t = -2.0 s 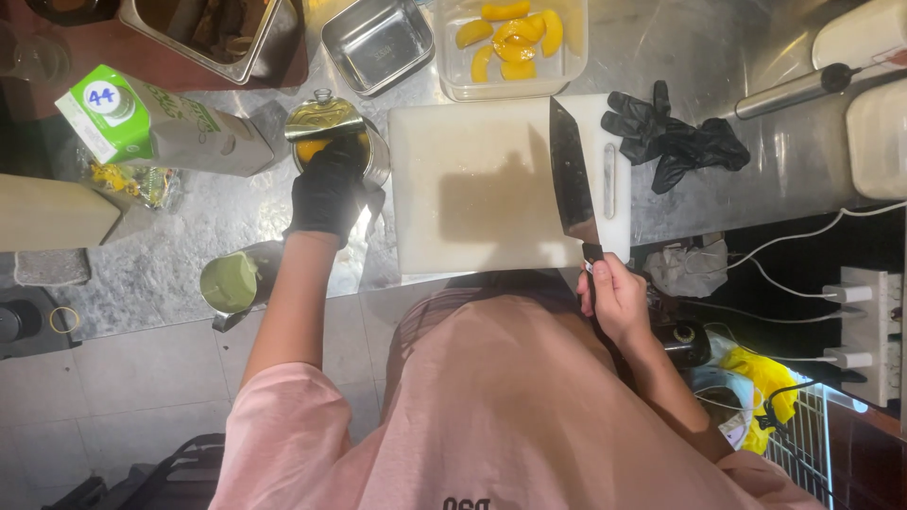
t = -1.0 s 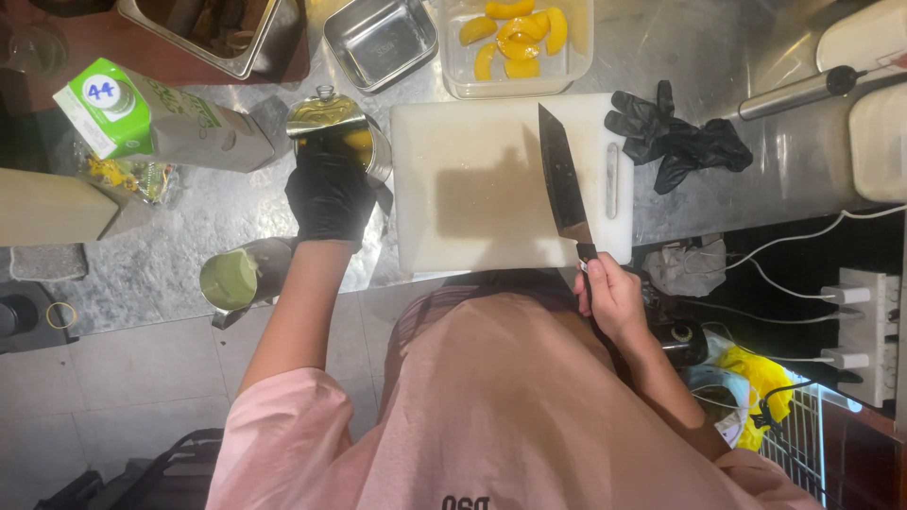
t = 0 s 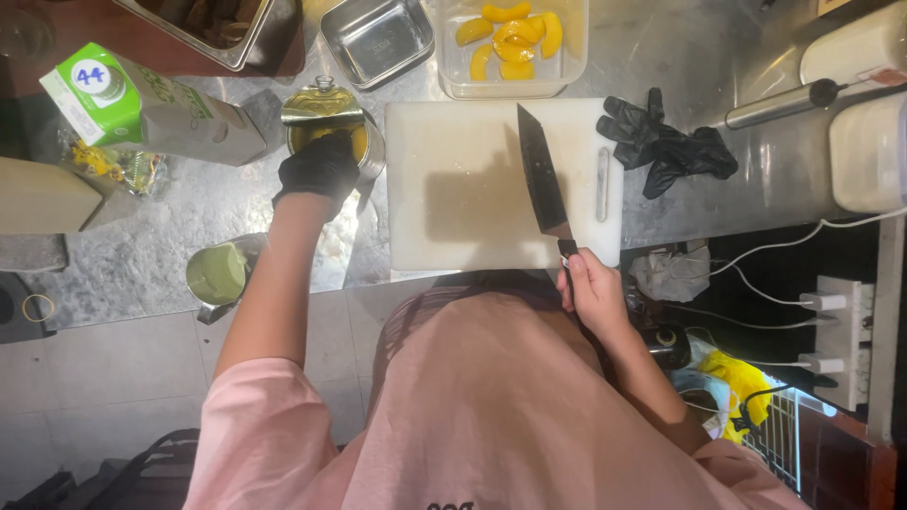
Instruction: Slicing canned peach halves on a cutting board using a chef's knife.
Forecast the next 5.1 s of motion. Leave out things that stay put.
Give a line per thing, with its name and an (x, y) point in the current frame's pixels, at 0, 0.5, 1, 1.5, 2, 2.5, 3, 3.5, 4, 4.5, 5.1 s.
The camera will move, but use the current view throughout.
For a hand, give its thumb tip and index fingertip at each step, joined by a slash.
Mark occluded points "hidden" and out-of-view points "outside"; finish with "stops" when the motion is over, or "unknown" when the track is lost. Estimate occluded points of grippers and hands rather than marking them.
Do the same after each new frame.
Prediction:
open tin can of peaches: (335, 136) (335, 136) (335, 136) (338, 140) (343, 138) (341, 154) (336, 162) stops
left hand: (351, 157)/(348, 134) (360, 167)/(356, 125) (350, 180)/(357, 158) (347, 167)/(355, 165) (361, 164)/(357, 164) (370, 171)/(372, 169) (371, 181)/(370, 158) (351, 176)/(353, 159) (351, 173)/(348, 160) (348, 180)/(348, 154) (333, 171)/(327, 162)

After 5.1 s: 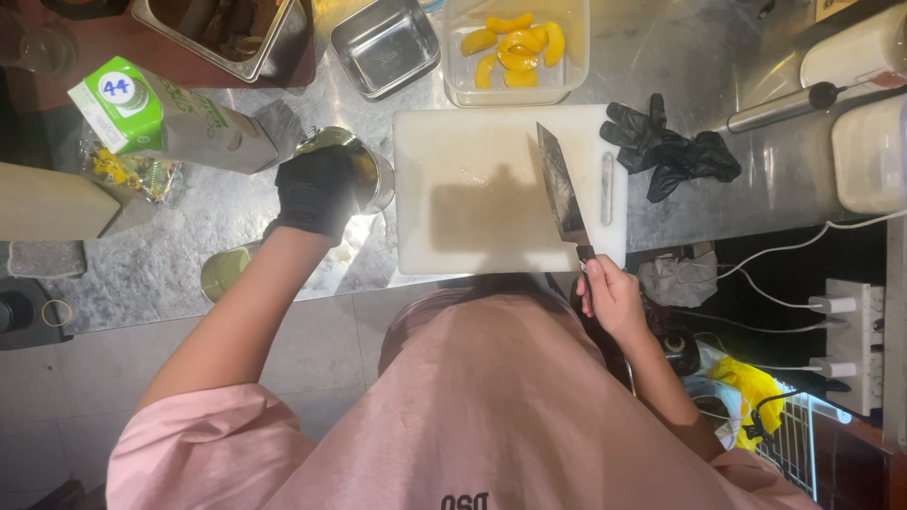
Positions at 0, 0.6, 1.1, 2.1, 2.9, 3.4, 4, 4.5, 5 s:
chef's knife: (563, 204) (565, 205) (562, 210) (570, 218) (593, 228) (549, 217) (519, 206) stops
yellow peach half: hidden (346, 164) (327, 159) (506, 176) (539, 206) (510, 202) stops
left hand: (345, 183)/(339, 175) (341, 172)/(325, 173) (316, 162)/(302, 152) (507, 192)/(493, 172) (530, 223)/(553, 196) (507, 227)/(510, 181) (503, 219)/(500, 182) stops
right hand: (591, 261)/(580, 274) (593, 262)/(581, 276) (591, 265)/(580, 277) (591, 277)/(579, 286) (604, 285)/(591, 293) (559, 269)/(553, 280) (532, 261)/(533, 271) stops

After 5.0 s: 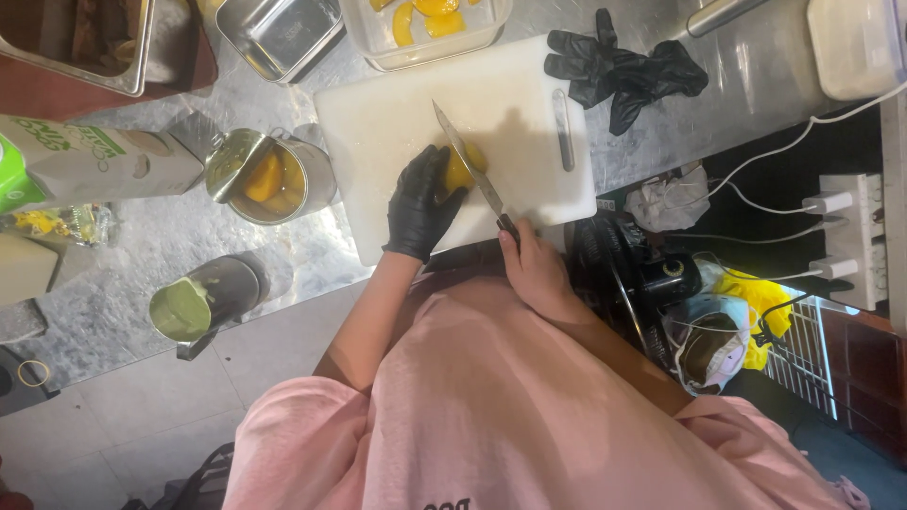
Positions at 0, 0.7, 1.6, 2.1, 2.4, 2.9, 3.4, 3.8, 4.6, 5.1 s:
chef's knife: (480, 178) (479, 165) (476, 153) (471, 163) (472, 166) (474, 172) (479, 171) (511, 150) (462, 167) (464, 162)
right hand: (504, 233)/(512, 235) (505, 217)/(508, 227) (499, 214)/(500, 223) (492, 222)/(496, 234) (493, 223)/(497, 233) (495, 223)/(499, 230) (502, 227)/(508, 230) (528, 215)/(518, 230) (490, 225)/(492, 235) (489, 222)/(494, 228)

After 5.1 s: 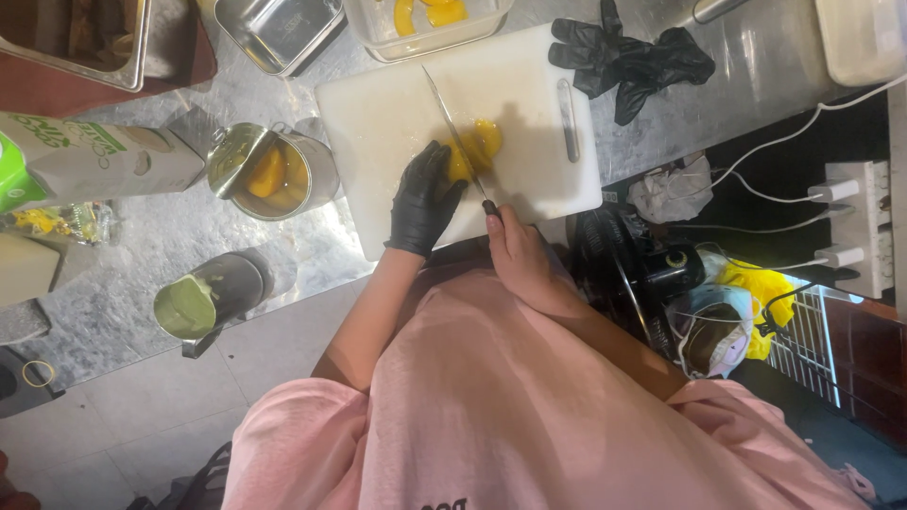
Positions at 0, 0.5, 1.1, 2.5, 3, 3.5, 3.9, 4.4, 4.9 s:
chef's knife: (466, 157) (467, 164) (475, 160) (466, 160) (464, 158) (463, 160) (465, 166) (475, 166) (445, 157)
right hand: (492, 218)/(497, 224) (486, 227)/(492, 232) (497, 216)/(506, 219) (491, 220)/(493, 231) (489, 219)/(492, 229) (488, 222)/(491, 231) (487, 223)/(492, 230) (495, 221)/(500, 225) (478, 203)/(483, 210)

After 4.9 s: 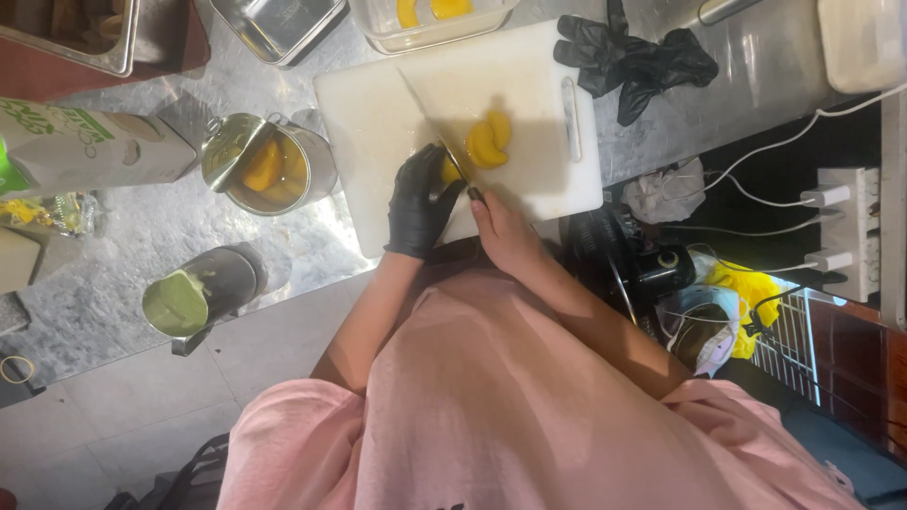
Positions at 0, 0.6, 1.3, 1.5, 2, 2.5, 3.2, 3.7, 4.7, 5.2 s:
chef's knife: (446, 150) (496, 122) (448, 159) (448, 159) (445, 155) (447, 164) (460, 174) (456, 140) (476, 154) (552, 168)
left hand: (459, 182)/(444, 148) (454, 187)/(435, 150) (448, 185)/(432, 156) (447, 185)/(432, 157) (447, 184)/(433, 158) (447, 185)/(431, 159) (445, 183)/(431, 160) (444, 182)/(430, 150) (445, 148)/(440, 108) (435, 138)/(441, 114)
right hand: (479, 198)/(484, 205) (516, 193)/(509, 207) (480, 213)/(483, 216) (480, 214)/(485, 218) (478, 210)/(482, 214) (477, 213)/(482, 216) (486, 222)/(499, 217) (484, 188)/(490, 197) (509, 205)/(508, 219) (574, 221)/(553, 243)

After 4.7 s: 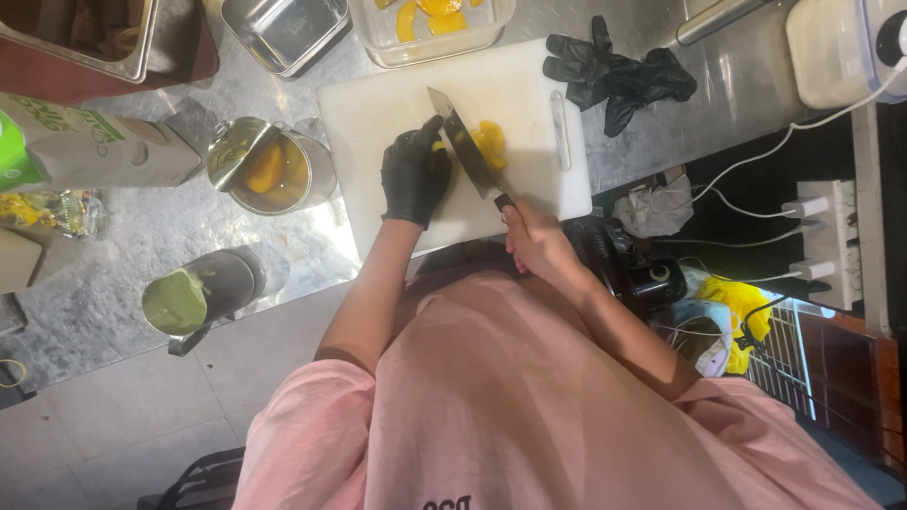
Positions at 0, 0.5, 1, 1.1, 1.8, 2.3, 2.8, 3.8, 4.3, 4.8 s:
chef's knife: (475, 163) (546, 178) (530, 190) (519, 191) (485, 177) (474, 12) (502, 124) (498, 167) (505, 171) (505, 180)
yellow peach half: (476, 144) (474, 151) (483, 150) (481, 150) (455, 138) outside (423, 11) stops
left hand: (444, 158)/(439, 120) (434, 148)/(439, 126) (452, 140)/(459, 120) (451, 141)/(459, 120) (421, 142)/(427, 118) outside (360, 126)/(355, 100) (310, 192)/(290, 156) (294, 186)/(283, 157) (288, 154)/(269, 135)
right hand: (507, 210)/(506, 225) (568, 229)/(549, 250) (558, 235)/(537, 254) (553, 235)/(533, 255) (519, 225)/(506, 246) (514, 83)/(515, 110) (540, 180)/(545, 188) (541, 220)/(543, 225) (544, 224)/(546, 228) (545, 230)/(546, 231)

